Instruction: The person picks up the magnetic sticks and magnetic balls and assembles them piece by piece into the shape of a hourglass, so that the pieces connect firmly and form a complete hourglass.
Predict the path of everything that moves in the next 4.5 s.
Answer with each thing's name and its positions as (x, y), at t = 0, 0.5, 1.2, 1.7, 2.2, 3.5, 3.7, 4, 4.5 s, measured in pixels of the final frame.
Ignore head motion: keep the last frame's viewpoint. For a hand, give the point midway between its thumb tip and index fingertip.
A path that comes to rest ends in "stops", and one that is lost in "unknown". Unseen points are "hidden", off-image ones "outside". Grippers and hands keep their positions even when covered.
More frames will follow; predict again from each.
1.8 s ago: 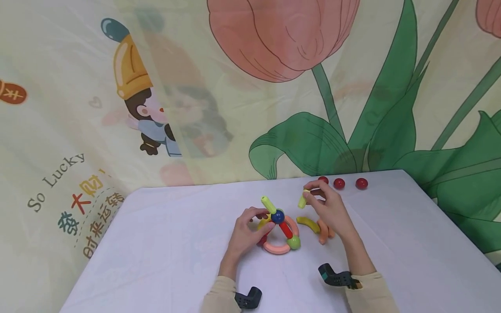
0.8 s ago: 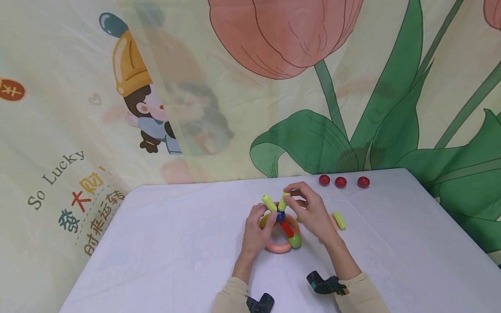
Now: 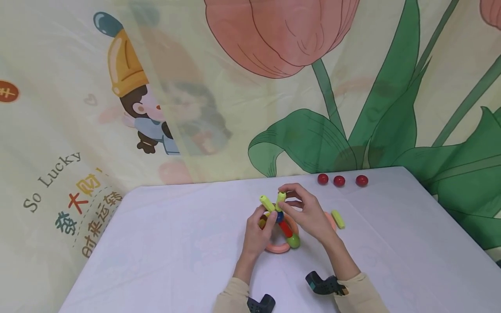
red magnetic ball: (323, 179) (323, 179) (323, 179) (321, 179) (320, 179) (303, 177) (301, 177) (292, 177) (280, 179)
right hand: (278, 198) (282, 194) (307, 187) (314, 182) (315, 179) (296, 178) (293, 178) (285, 178) (272, 179)

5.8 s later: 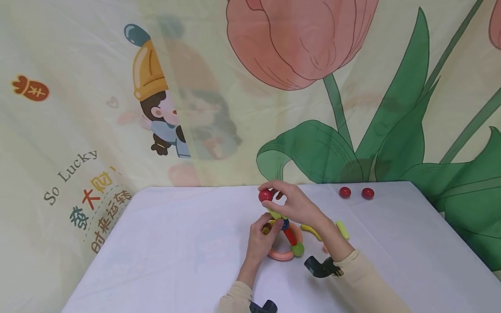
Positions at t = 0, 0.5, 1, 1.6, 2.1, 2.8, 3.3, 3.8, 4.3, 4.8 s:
red magnetic ball: (344, 192) (344, 192) (344, 192) (344, 192) (344, 192) (343, 190) (339, 198) (348, 201) (341, 194) (331, 191)
right hand: (260, 199) (259, 201) (273, 187) (291, 184) (316, 183) (336, 188) (336, 197) (347, 195) (343, 189) (331, 186)

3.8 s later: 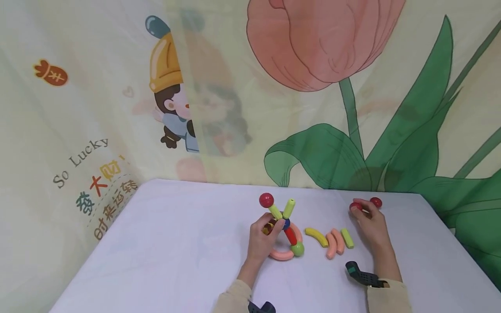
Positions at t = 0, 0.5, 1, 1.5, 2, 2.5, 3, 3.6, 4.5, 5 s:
red magnetic ball: (356, 208) (350, 200) (340, 196) (331, 194) (324, 192) (320, 192) (315, 192) (307, 192) (300, 193) (299, 193)
right hand: (354, 203) (351, 195) (340, 192) (328, 189) (321, 189) (317, 189) (311, 189) (302, 191) (296, 193) (305, 206)

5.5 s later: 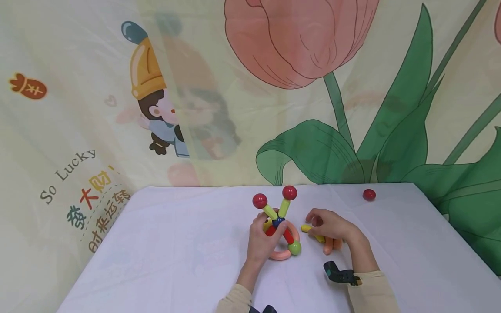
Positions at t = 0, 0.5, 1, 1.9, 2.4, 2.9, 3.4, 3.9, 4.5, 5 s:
yellow curved magnetic stick: (313, 231) (314, 229) (311, 222) (308, 198) (304, 186) (302, 180) (294, 178) (288, 176) (280, 175) (276, 179)
right hand: (306, 230) (307, 229) (306, 220) (306, 194) (303, 182) (299, 177) (289, 175) (285, 174) (278, 176) (272, 180)

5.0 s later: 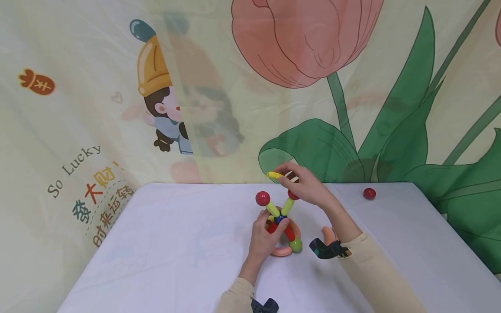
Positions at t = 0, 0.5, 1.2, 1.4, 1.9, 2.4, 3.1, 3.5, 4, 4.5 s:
yellow curved magnetic stick: (279, 177) (279, 182) (274, 185) stops
right hand: (275, 178) (272, 185) (268, 184) (268, 178) (286, 174) (303, 185) (325, 202) (337, 213) (341, 227) (342, 229)

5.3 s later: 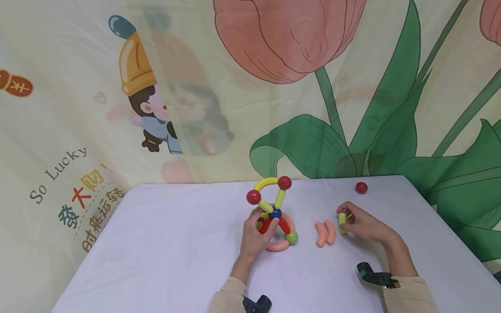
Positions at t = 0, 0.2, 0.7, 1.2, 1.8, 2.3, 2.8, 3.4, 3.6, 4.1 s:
light green magnetic stick: (342, 222) (342, 219) (331, 214) (322, 214) (311, 210) (304, 210) (296, 209) (286, 208) stops
right hand: (337, 222) (337, 218) (329, 209) (320, 210) (310, 208) (304, 208) (296, 209) (287, 209) stops

